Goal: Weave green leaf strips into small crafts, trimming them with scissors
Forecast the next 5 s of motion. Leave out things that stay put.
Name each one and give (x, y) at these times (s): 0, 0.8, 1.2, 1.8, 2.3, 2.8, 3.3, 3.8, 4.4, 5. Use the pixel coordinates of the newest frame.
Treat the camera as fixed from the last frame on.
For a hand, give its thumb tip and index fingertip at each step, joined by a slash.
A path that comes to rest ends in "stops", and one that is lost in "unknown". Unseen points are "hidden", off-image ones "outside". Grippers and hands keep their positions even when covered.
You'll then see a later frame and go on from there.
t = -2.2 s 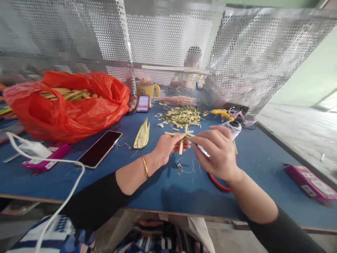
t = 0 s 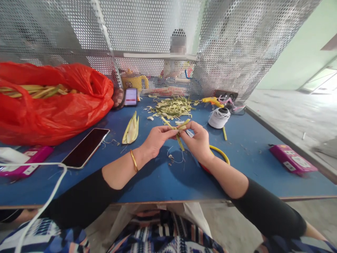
woven green leaf strip craft: (177, 131) (178, 130) (177, 130) (176, 134) (173, 138) (175, 133) (166, 128) (163, 131) (165, 132) (166, 133)
thin white thread: (181, 157) (181, 157) (181, 157) (181, 157) (181, 157) (181, 157) (181, 157) (173, 153) (175, 154) (179, 140)
left hand: (181, 132)/(179, 133) (182, 130)/(180, 134) (182, 131)/(179, 132) (181, 134)/(178, 134) (178, 135)/(177, 135) (179, 138)/(180, 137) (169, 125)/(169, 127) (166, 126)/(166, 129) (168, 128)/(169, 131) (169, 129)/(170, 130)
right hand: (181, 130)/(182, 134) (180, 128)/(185, 130) (180, 129)/(184, 131) (181, 132)/(180, 128) (178, 134)/(173, 134) (178, 132)/(181, 136) (179, 144)/(179, 142) (177, 157)/(177, 160) (178, 163)/(178, 165) (177, 141)/(180, 142)

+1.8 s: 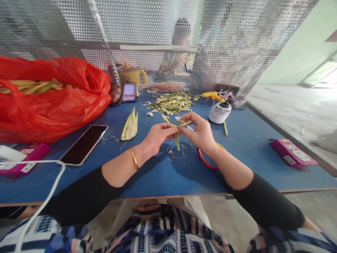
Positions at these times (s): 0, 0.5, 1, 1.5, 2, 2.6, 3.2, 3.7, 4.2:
woven green leaf strip craft: (176, 129) (173, 133) (175, 128) (165, 124) (163, 127) (165, 128) (166, 128) (172, 136) (169, 137)
thin white thread: (181, 152) (181, 152) (181, 152) (181, 152) (173, 149) (175, 150) (179, 136) (178, 133) (177, 134)
left hand: (181, 130)/(178, 130) (178, 131)/(177, 131) (180, 133)/(180, 133) (169, 121)/(169, 123) (166, 122)/(166, 125) (167, 124)/(169, 126) (168, 125)/(170, 126) (176, 134)/(177, 135) (176, 136)/(173, 137)
right hand: (181, 127)/(180, 123) (178, 130)/(173, 130) (178, 128)/(181, 132) (179, 140)/(180, 138) (177, 153)/(177, 156) (178, 158)/(178, 161) (177, 137)/(180, 138) (176, 130)/(181, 127) (180, 132)/(180, 137)

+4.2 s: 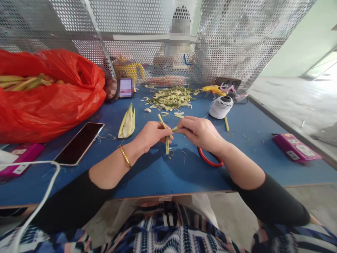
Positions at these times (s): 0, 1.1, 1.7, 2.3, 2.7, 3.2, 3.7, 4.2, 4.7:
woven green leaf strip craft: (168, 134) (168, 133) (175, 129) (169, 129) (171, 139) (172, 125) (168, 132) (177, 139) (165, 127)
left hand: (175, 133)/(172, 134) (177, 135)/(174, 133) (180, 131)/(175, 126) (174, 126)/(171, 126) (181, 140)/(176, 138) (178, 125)/(174, 123) (174, 131)/(174, 132) (185, 142)/(178, 135) (169, 125)/(169, 124)
right hand: (180, 129)/(179, 134) (175, 136)/(175, 141) (174, 128)/(179, 133) (173, 135)/(175, 142) (176, 129)/(180, 136) (178, 122)/(181, 125) (174, 132)/(176, 139) (178, 123)/(183, 129) (173, 131)/(175, 138)

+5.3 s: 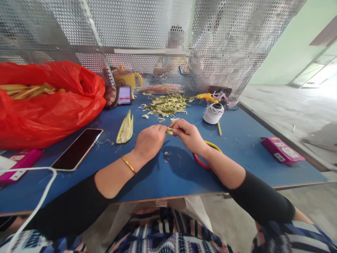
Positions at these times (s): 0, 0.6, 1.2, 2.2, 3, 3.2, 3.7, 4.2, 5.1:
woven green leaf strip craft: (169, 131) (165, 143) (163, 145) (165, 148) (168, 148) stops
thin white thread: (171, 129) (166, 137) (163, 138) (167, 139) (169, 139) (168, 140) (169, 136) stops
left hand: (163, 133)/(165, 133) (160, 140)/(164, 139) (158, 140)/(157, 144) (172, 144)/(168, 143) (171, 139)/(167, 138) (171, 141)/(167, 140) (164, 140)/(168, 141) (165, 138)/(167, 141) (166, 137)/(167, 140)
right hand: (172, 131)/(176, 136) (170, 137)/(168, 141) (169, 140)/(168, 145) (168, 135)/(167, 137) (170, 141)/(172, 143) (170, 141)/(169, 140) (175, 142)/(165, 138) (175, 141)/(167, 137) (172, 142)/(168, 136)

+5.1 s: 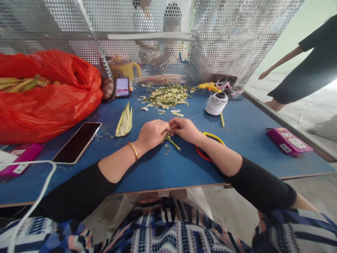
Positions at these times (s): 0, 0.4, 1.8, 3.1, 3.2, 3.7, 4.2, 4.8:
right hand: (173, 134)/(168, 129) (169, 133)/(168, 132) (171, 131)/(170, 132) (169, 132)/(167, 132) (169, 132)/(168, 132) (173, 128)/(170, 130) (179, 132)/(177, 134) (174, 132)/(174, 133)

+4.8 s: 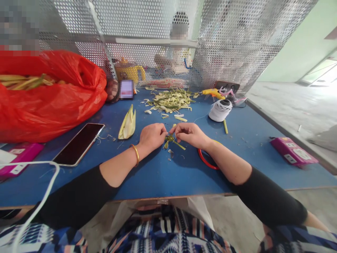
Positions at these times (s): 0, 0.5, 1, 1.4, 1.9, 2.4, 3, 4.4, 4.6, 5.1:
woven green leaf strip craft: (171, 139) (172, 141) (172, 144) (171, 145) (170, 144) (177, 128) (171, 131) (160, 111) stops
scissors with red and yellow handles: (207, 154) (207, 154) (207, 154) (207, 154) (207, 154) (207, 154) (207, 154) (211, 115) (186, 113) (189, 121)
thin white thread: (170, 134) (174, 132) (172, 134) (172, 134) (173, 130) (182, 125) (180, 125) (185, 123) (172, 121) (175, 120)
left hand: (165, 133)/(165, 136) (173, 129)/(169, 133) (171, 134)/(169, 137) (171, 135)/(169, 138) (172, 129)/(169, 132) (170, 119)/(168, 123) (174, 133)/(174, 132) (163, 111)/(159, 113) (162, 111)/(157, 113) (161, 111)/(159, 114)
right hand: (178, 137)/(178, 138) (178, 139)/(177, 139) (177, 141)/(179, 141) (177, 141)/(178, 142) (169, 140)/(169, 134) (179, 121)/(180, 124) (179, 120)/(181, 124) (199, 129)/(195, 121) (183, 119)/(177, 124) (188, 121)/(180, 133)

